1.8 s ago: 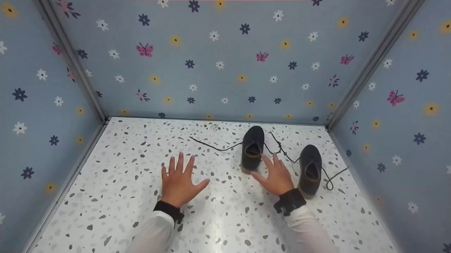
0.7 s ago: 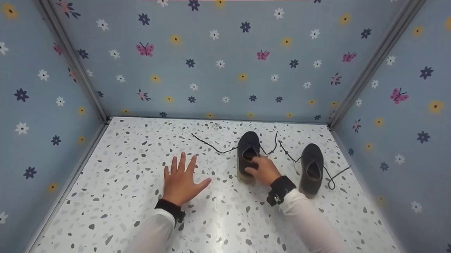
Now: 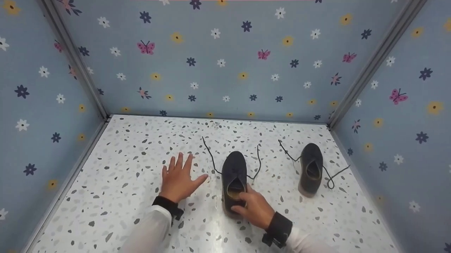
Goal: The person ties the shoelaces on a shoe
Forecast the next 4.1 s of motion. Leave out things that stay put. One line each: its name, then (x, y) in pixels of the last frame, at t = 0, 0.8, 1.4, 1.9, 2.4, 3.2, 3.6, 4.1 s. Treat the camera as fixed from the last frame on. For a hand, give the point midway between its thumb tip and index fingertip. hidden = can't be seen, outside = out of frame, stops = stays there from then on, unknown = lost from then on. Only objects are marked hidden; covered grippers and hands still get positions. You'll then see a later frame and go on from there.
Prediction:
left hand: (194, 161) (203, 173) (208, 169) (206, 170) (203, 158) (211, 143) (220, 140) (224, 147)
right hand: (227, 199) (233, 188) (251, 169) (248, 172) (253, 171) (256, 147) (252, 141) (250, 141)

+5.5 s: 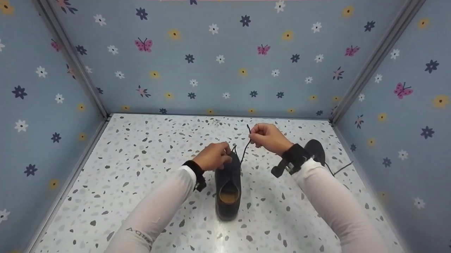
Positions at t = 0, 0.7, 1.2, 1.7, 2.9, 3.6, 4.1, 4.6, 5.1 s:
left hand: (225, 155) (233, 162) (226, 160) (225, 159) (224, 158) (223, 158) (223, 158) (221, 160) (214, 171)
right hand: (245, 133) (234, 131) (238, 140) (244, 170) (242, 161) (241, 161) (239, 162) (227, 175) (233, 171)

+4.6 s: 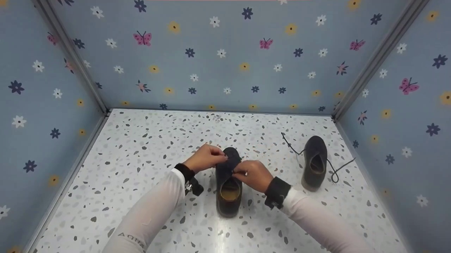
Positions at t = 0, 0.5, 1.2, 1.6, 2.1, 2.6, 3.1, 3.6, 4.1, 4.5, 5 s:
left hand: (222, 156) (214, 167) (215, 170) (215, 170) (215, 171) (214, 170) (214, 171) (213, 170) (213, 170) (213, 170) (216, 162)
right hand: (228, 171) (234, 168) (229, 155) (224, 162) (223, 164) (223, 164) (225, 164) (224, 166) (223, 166) (222, 165) (233, 151)

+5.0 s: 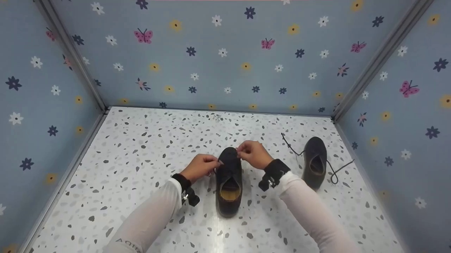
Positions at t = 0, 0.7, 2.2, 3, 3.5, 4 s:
left hand: (216, 162) (213, 152) (199, 146) (197, 155) stops
right hand: (233, 151) (251, 143) (276, 130) (284, 145) (280, 147) (276, 146)

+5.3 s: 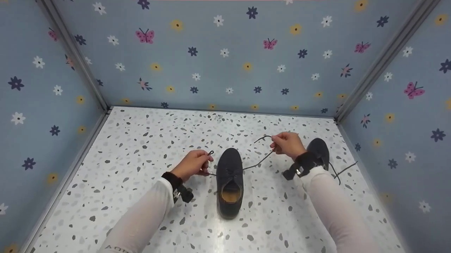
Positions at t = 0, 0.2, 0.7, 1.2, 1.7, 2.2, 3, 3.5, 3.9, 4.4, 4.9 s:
left hand: (206, 156) (206, 157) (205, 164) (208, 165) (206, 158) (203, 155) (203, 167) (191, 154) (192, 158) (188, 152) (200, 161)
right hand: (267, 136) (263, 134) (249, 128) (218, 128) (235, 142) (214, 170) (221, 169) (225, 173) (227, 170) (230, 161) (233, 154)

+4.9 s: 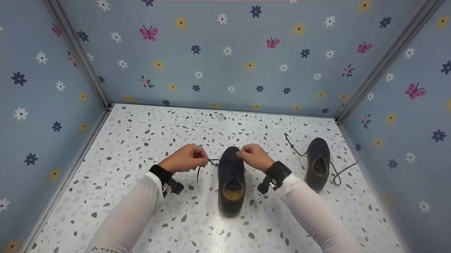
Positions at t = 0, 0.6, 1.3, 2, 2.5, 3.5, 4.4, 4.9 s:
left hand: (202, 159) (222, 172) (234, 182) (218, 151) (228, 149) (222, 150) (218, 156) (221, 159)
right hand: (235, 153) (236, 150) (237, 150) (237, 150) (235, 149) (239, 160) (234, 173) (233, 173)

